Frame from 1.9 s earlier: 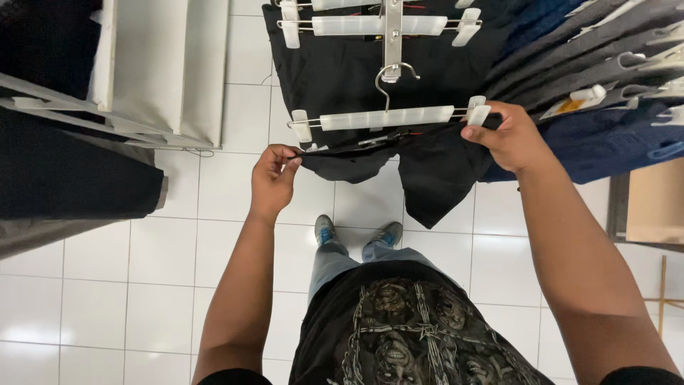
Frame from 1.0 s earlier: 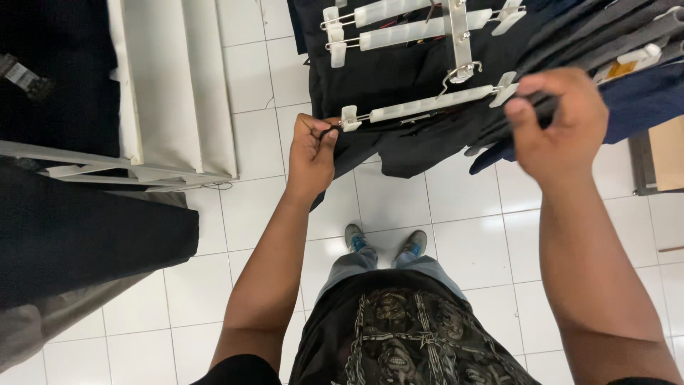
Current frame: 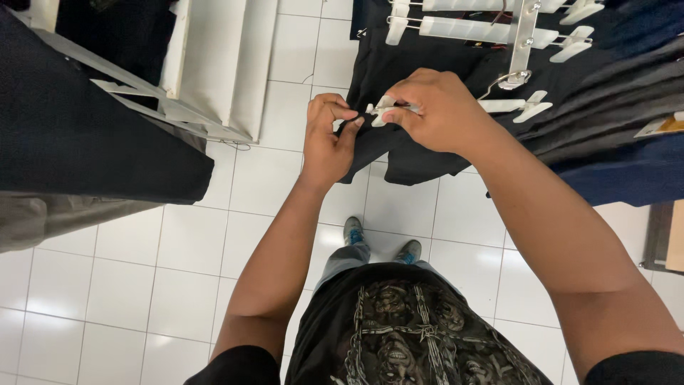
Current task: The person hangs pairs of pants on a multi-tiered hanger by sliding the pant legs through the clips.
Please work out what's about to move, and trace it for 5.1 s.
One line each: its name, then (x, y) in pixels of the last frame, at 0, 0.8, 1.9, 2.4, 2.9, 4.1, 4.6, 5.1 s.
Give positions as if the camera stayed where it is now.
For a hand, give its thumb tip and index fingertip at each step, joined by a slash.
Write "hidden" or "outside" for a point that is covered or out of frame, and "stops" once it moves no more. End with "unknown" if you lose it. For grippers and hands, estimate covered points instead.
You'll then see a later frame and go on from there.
black pants: (419, 163) (417, 154) (448, 138) (434, 149) (416, 166) (447, 193) (455, 230) (443, 284)
white clip hanger: (481, 106) (479, 105) (465, 115) (465, 115) (465, 115) (465, 115) hidden hidden
left hand: (356, 125)/(355, 123) (359, 124)/(361, 124) (366, 125)/(358, 115) (338, 117)/(347, 125) (331, 119)/(324, 112) (404, 283)/(401, 281) (402, 318)/(410, 311) outside
right hand: (385, 120)/(390, 117) (387, 125)/(389, 116) (508, 160)/(516, 154) (487, 207)/(503, 185) (447, 246)/(458, 230) (475, 293)/(472, 295) (495, 322)/(481, 311) outside/(435, 383)

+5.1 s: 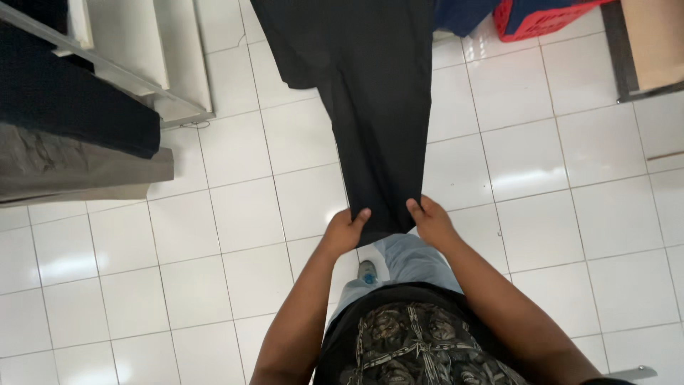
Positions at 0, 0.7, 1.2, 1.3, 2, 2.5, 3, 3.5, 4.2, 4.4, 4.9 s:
black pants: (374, 96) (379, 196) (386, 213) (387, 221) (410, 218) (419, 168) (385, 89) (377, 15) (326, 4) (315, 36) (305, 47)
left hand: (370, 213)/(366, 224) (361, 279)/(365, 291) (375, 300)/(373, 290) (375, 315)/(374, 304) (409, 320)/(409, 332) (418, 290)/(417, 285) (385, 191)/(379, 188) (328, 121)/(325, 122) (296, 54)/(290, 40) (302, 103)/(307, 89) (268, 104)/(276, 91)
right hand: (410, 206)/(410, 209) (403, 273)/(401, 269) (412, 296)/(407, 288) (407, 324)/(406, 316) (455, 308)/(449, 316) (459, 275)/(453, 284) (413, 185)/(413, 191) (397, 100)/(404, 103) (360, 58)/(363, 51) (339, 60)/(338, 51) (332, 102)/(329, 112)

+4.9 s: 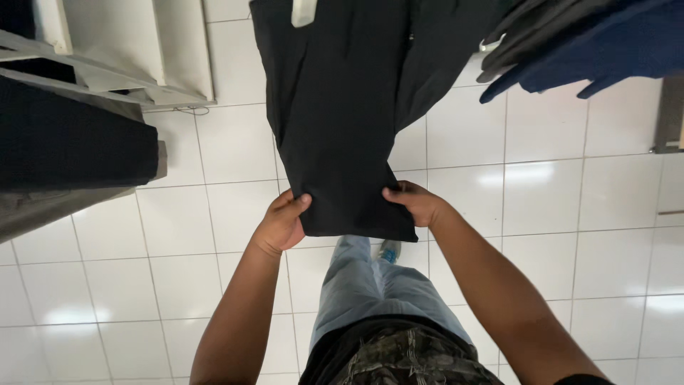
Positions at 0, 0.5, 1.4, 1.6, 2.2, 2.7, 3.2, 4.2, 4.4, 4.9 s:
black pants: (353, 107) (386, 126) (396, 195) (387, 193) (377, 258) (372, 276) (376, 320) (404, 339) (399, 314) (365, 211)
left hand: (310, 205)/(321, 187) (341, 244)/(344, 245) (365, 302)/(366, 287) (371, 319)/(373, 319) (357, 375)/(360, 365) (355, 383)/(354, 384) outside outside outside/(376, 376) (357, 295)/(362, 287)
right hand: (381, 196)/(372, 196) (436, 227)/(432, 241) (443, 295)/(437, 290) (443, 295)/(434, 295) (418, 350)/(410, 346) (395, 377)/(395, 374) outside outside outside (398, 306)/(394, 309)

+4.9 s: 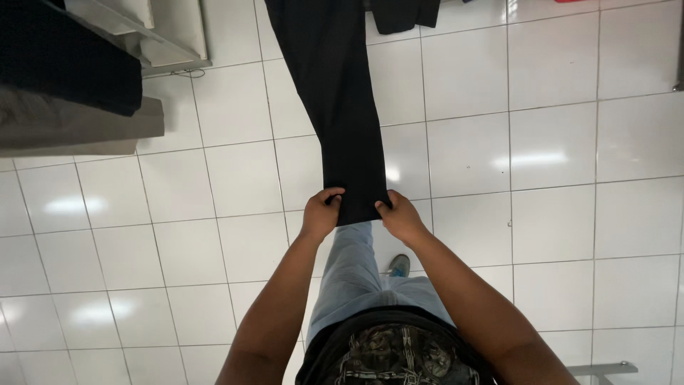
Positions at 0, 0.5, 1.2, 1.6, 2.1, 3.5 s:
black pants: (337, 96) outside outside outside outside outside
left hand: (339, 203)/(345, 196) (305, 33)/(280, 14) outside outside outside outside
right hand: (381, 208)/(378, 213) (334, 173)/(348, 158) outside outside outside outside

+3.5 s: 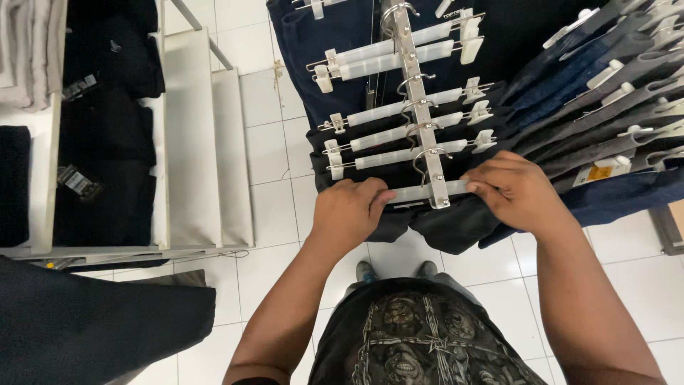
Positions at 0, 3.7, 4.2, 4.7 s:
black pants: (427, 221) (413, 207) stops
white clip hanger: (427, 191) (420, 177) stops
white clip hanger: (395, 60) (322, 100) (232, 191) (248, 252)
left hand: (390, 201)/(382, 197) (291, 125)/(292, 112) (206, 238)/(204, 223) (221, 312)/(215, 297)

